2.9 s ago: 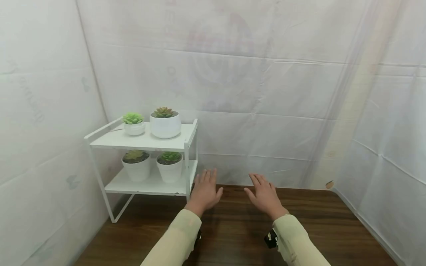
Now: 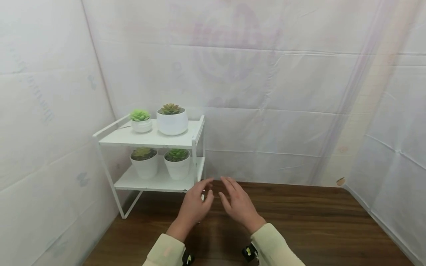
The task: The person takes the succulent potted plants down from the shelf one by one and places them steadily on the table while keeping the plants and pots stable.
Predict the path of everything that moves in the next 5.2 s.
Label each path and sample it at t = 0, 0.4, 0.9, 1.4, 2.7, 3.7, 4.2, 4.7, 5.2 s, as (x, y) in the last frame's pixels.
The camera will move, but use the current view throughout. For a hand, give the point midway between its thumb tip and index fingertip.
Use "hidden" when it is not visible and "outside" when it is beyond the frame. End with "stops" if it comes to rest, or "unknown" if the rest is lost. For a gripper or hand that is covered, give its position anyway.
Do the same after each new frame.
left hand: (207, 186) (200, 187) (182, 184) (167, 181) (122, 185) (104, 187) (105, 183) (111, 185) (112, 186)
right hand: (215, 187) (211, 188) (204, 189) (201, 191) (195, 191) (194, 187) stops

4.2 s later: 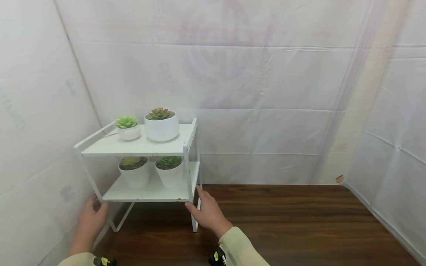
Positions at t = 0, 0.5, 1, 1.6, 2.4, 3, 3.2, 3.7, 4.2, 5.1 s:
left hand: (92, 195) (99, 197) stops

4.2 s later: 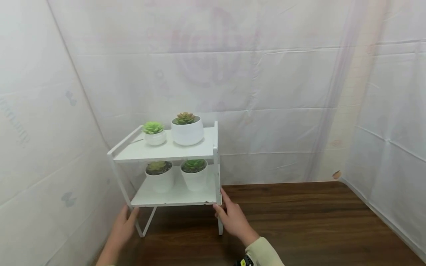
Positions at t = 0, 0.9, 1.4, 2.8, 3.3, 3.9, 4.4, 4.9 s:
left hand: (128, 202) (128, 202) (129, 202) (131, 203) (130, 203) (132, 202) (137, 199) (139, 197)
right hand: (212, 196) (211, 196) (212, 198) (211, 206) stops

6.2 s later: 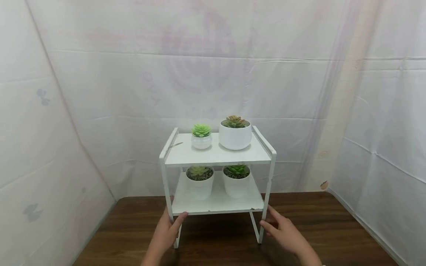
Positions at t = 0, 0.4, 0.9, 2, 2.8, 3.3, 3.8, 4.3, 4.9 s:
right hand: (259, 214) (259, 214) (262, 210) (256, 204) (249, 200) (245, 194) (242, 190) (240, 188) (239, 185)

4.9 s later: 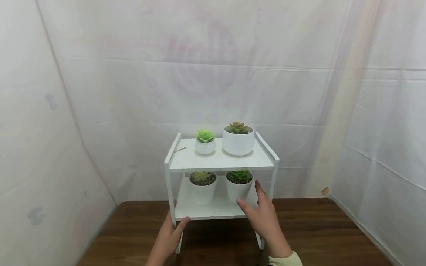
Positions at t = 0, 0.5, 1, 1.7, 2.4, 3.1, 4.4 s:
green succulent in tapered white pot: (239, 185) (239, 185) (239, 185) (239, 185) (239, 186) (239, 189) (242, 202)
right hand: (242, 190) (241, 187) (240, 184) (239, 183) (237, 182) (237, 185) (239, 197)

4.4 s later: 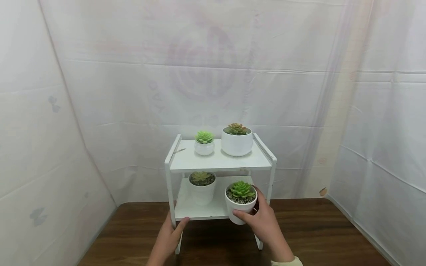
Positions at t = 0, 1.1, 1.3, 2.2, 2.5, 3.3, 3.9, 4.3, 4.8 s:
green succulent in tapered white pot: (241, 202) (252, 212) (254, 214) (262, 215) (264, 216) (274, 216) (283, 213) (286, 211) (288, 209)
right hand: (238, 197) (248, 208) (250, 210) (259, 211) (260, 213) (271, 212) (280, 210) (283, 207) (285, 204)

